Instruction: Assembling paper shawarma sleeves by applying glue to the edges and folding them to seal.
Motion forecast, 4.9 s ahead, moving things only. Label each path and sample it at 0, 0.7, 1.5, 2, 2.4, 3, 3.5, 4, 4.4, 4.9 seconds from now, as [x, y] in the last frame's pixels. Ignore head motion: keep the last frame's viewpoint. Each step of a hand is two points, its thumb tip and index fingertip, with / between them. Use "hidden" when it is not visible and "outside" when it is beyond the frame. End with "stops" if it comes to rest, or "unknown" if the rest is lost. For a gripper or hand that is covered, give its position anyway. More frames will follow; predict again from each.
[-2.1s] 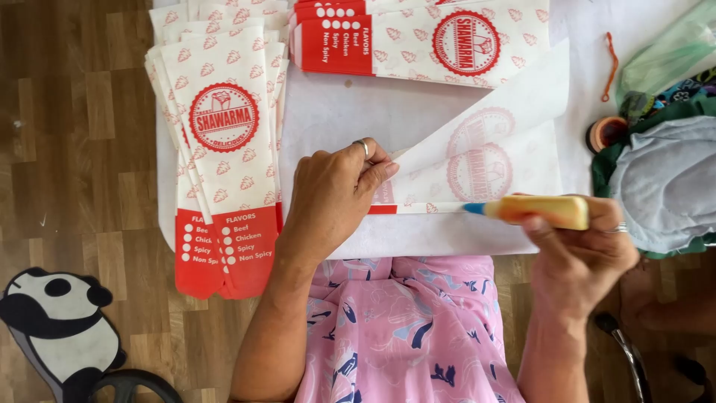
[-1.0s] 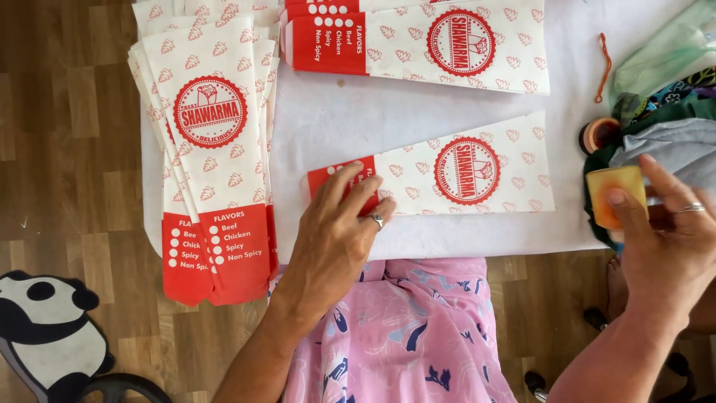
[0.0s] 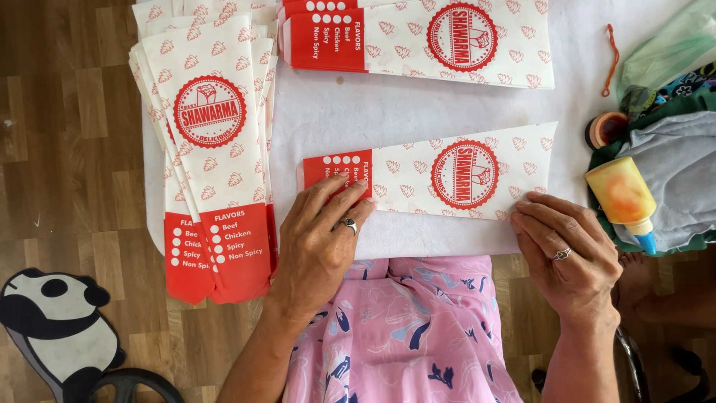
yellow glue bottle with blue tip: [622, 197] [622, 197] [622, 197] [622, 197] [622, 197] [622, 197] [622, 197] [622, 197] [611, 194] [624, 215]
red and white shawarma sleeve: [433, 177] [427, 176] [428, 174] [429, 176] [428, 174] [424, 175] [248, 162] [212, 163] stops
red and white shawarma sleeve: [426, 39] [426, 39] [426, 39] [426, 39] [426, 39] [426, 39] [418, 31] [424, 168] [432, 170] [438, 173]
left hand: [364, 211]/[367, 205] [378, 234]/[388, 207] [388, 185]/[391, 140] [331, 207]/[316, 162] [330, 206]/[311, 164] [414, 232]/[406, 174] [225, 211]/[181, 177] [375, 211]/[377, 176] [387, 212]/[393, 188] [383, 177]/[376, 171]
right hand: [515, 216]/[513, 217] [445, 210]/[456, 145] [450, 216]/[474, 133] [462, 177]/[539, 98] [478, 178]/[558, 120] [521, 252]/[572, 183] [453, 88]/[457, 31] [463, 211]/[459, 175] [607, 216]/[641, 178] [613, 225]/[665, 205]

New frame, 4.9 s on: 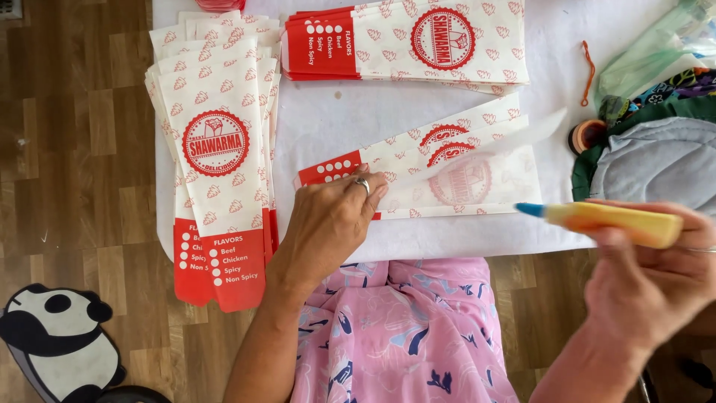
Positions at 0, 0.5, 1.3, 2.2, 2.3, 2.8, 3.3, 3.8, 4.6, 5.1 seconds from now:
yellow glue bottle with blue tip: [610, 221] [593, 215] [410, 215] [593, 200] stops
left hand: [378, 188]/[372, 181] [372, 174]/[362, 179] [367, 163]/[357, 178] [379, 218]/[382, 215] [378, 220]/[382, 218] [378, 225]/[387, 215] [380, 226]/[385, 215] [386, 247]/[389, 215] [408, 193]/[391, 155] [340, 218]/[313, 180]
right hand: [601, 230]/[650, 210] [590, 218]/[623, 212] [407, 227]/[430, 200] [596, 197]/[630, 166] [557, 200]/[552, 208] [502, 216]/[496, 211] [498, 215]/[497, 212] [442, 207]/[451, 192] [441, 222]/[471, 135] [455, 187]/[504, 120]

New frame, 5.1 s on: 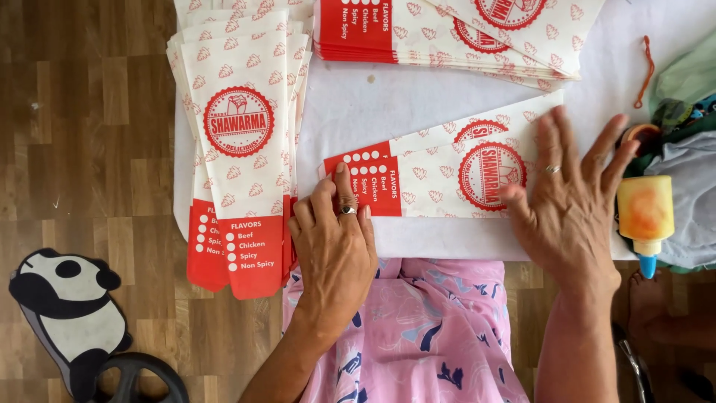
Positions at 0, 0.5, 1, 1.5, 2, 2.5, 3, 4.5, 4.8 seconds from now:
yellow glue bottle with blue tip: [646, 215] [646, 215] [646, 215] [646, 215] [636, 219] [674, 221] [628, 202] [655, 216] [647, 220]
red and white shawarma sleeve: [459, 180] [462, 184] [455, 231] [239, 154] stops
red and white shawarma sleeve: [450, 135] [450, 135] [450, 135] [457, 171] [450, 175] [464, 175] [455, 177] [443, 173] [455, 175]
left hand: [365, 208]/[340, 167] [367, 212]/[338, 172] [425, 266]/[451, 241] [202, 186]/[198, 171] [417, 210]/[416, 187] [407, 185]/[409, 178] [405, 165]/[394, 175] [408, 208]/[418, 194] [411, 210]/[421, 196]
right hand: [497, 186]/[553, 116] [423, 292]/[468, 193] [619, 246]/[631, 185] [476, 226]/[479, 182] [635, 237]/[676, 214] [687, 231]/outside [630, 203]/[670, 202] [685, 200]/[696, 181] [553, 214]/[550, 216]

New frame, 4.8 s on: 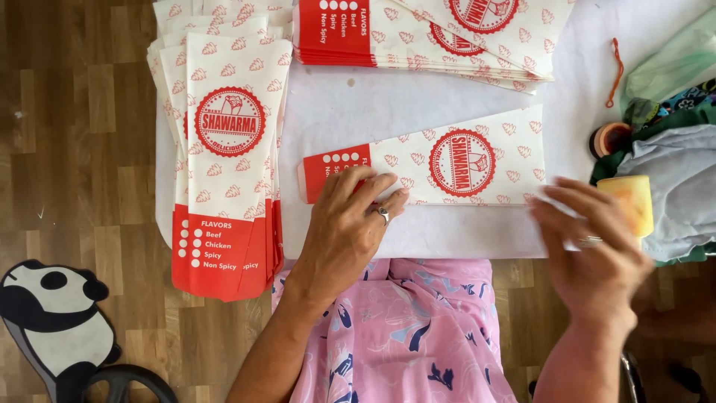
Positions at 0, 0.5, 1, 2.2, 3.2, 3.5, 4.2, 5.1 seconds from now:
red and white shawarma sleeve: [430, 166] [428, 167] [429, 168] [427, 167] [428, 167] [428, 165] [429, 170] [445, 176]
left hand: [397, 206]/[405, 192] [389, 205]/[396, 201] [388, 207]/[390, 201] [377, 227]/[393, 198] [440, 183]/[442, 132] [399, 177]/[390, 133] [342, 196]/[311, 165] [432, 250]/[413, 182]
right hand: [534, 207]/[531, 209] [514, 203]/[514, 201] [501, 211]/[497, 192] [488, 228]/[494, 197] [452, 201]/[486, 116] [449, 200]/[487, 114] [373, 230]/[411, 139] [541, 178]/[561, 135]

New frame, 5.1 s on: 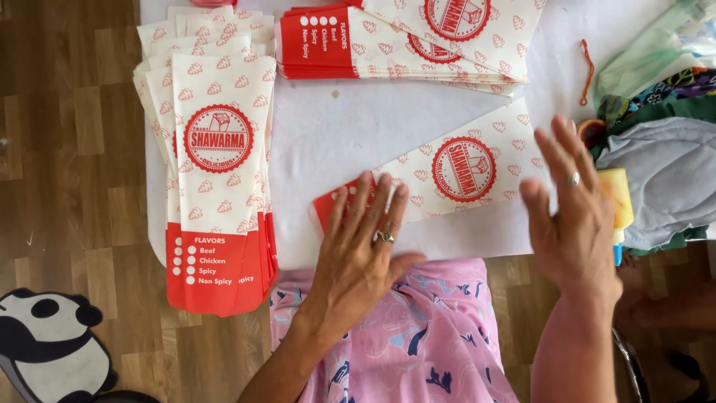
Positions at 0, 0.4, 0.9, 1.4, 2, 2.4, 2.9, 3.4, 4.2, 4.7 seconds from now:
yellow glue bottle with blue tip: [616, 204] [616, 204] [616, 204] [604, 199] [658, 210] [641, 209] [535, 211] [598, 208] [382, 223] [605, 201]
red and white shawarma sleeve: [433, 180] [295, 180] [215, 169] stops
red and white shawarma sleeve: [431, 9] outside [412, 194] [418, 183] [417, 177] [415, 175] [417, 183] [419, 185] [410, 188] [409, 186]
left hand: [424, 253]/[402, 188] [239, 244]/[218, 208] [320, 219]/[325, 194] [380, 230]/[386, 215] [378, 212]/[377, 206] [373, 211]/[378, 203] [375, 197]/[375, 196] [371, 192]/[370, 188] [363, 183]/[363, 188] [378, 210]/[374, 211]
right hand: [524, 178]/[539, 137] [465, 78]/[467, 27] [489, 227]/[483, 193] [593, 210]/[634, 180] [699, 225]/[702, 199] [675, 225]/[681, 199] [539, 224]/[566, 213] [607, 209]/[644, 212] [381, 241]/[403, 210] [626, 192]/[663, 157]

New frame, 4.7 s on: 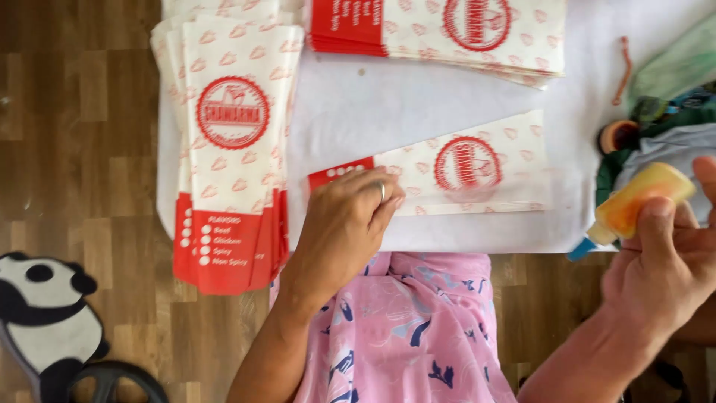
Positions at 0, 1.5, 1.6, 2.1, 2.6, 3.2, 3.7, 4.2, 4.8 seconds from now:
red and white shawarma sleeve: [435, 176] [435, 175] [435, 173] [438, 161] [439, 158] [435, 159] stops
left hand: [397, 199]/[393, 200] [377, 211]/[376, 215] [378, 207]/[371, 217] [375, 196]/[373, 194] [403, 229]/[403, 192] [401, 229]/[402, 192] [434, 168]/[443, 120] [352, 172]/[324, 141] [360, 173]/[310, 145]
right hand: [658, 198]/[704, 165] [517, 205]/[518, 205] [520, 205]/[519, 203] [518, 200]/[518, 204] [491, 226]/[499, 197] [448, 191]/[458, 142] [451, 196]/[473, 124] [448, 204]/[494, 114] [432, 192]/[492, 118]

